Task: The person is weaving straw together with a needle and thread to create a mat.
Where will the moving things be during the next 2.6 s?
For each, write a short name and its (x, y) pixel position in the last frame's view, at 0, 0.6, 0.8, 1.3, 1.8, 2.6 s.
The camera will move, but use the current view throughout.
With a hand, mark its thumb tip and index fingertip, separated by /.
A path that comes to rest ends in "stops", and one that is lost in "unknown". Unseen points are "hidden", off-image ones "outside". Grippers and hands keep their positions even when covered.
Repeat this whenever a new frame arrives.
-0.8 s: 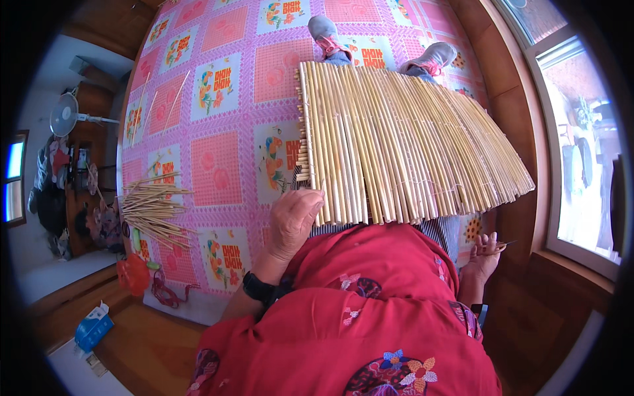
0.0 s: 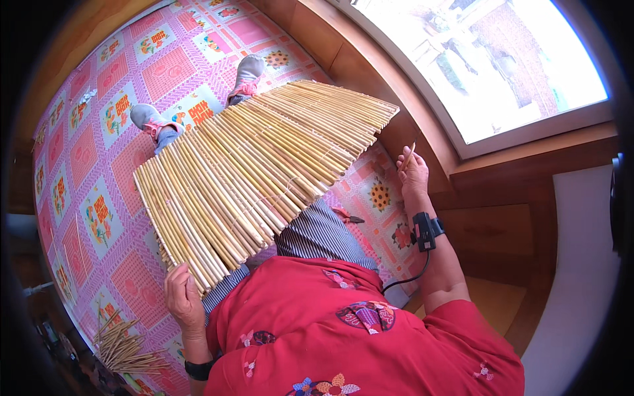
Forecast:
woven straw mat: (253, 168) (232, 181) (228, 183) (208, 193) (205, 191) (216, 190)
large needle with thread: (409, 156) (439, 144) (428, 152) stops
left hand: (188, 277)/(188, 275) (181, 273)/(177, 270) (182, 274)/(178, 271) (191, 277)/(185, 274) (178, 268)/(172, 261) (182, 259)/(180, 259)
right hand: (404, 148)/(405, 150) (442, 131)/(444, 128) (362, 129)/(356, 118) (199, 277)/(183, 267) (184, 239)/(184, 238) (189, 243)/(191, 240)

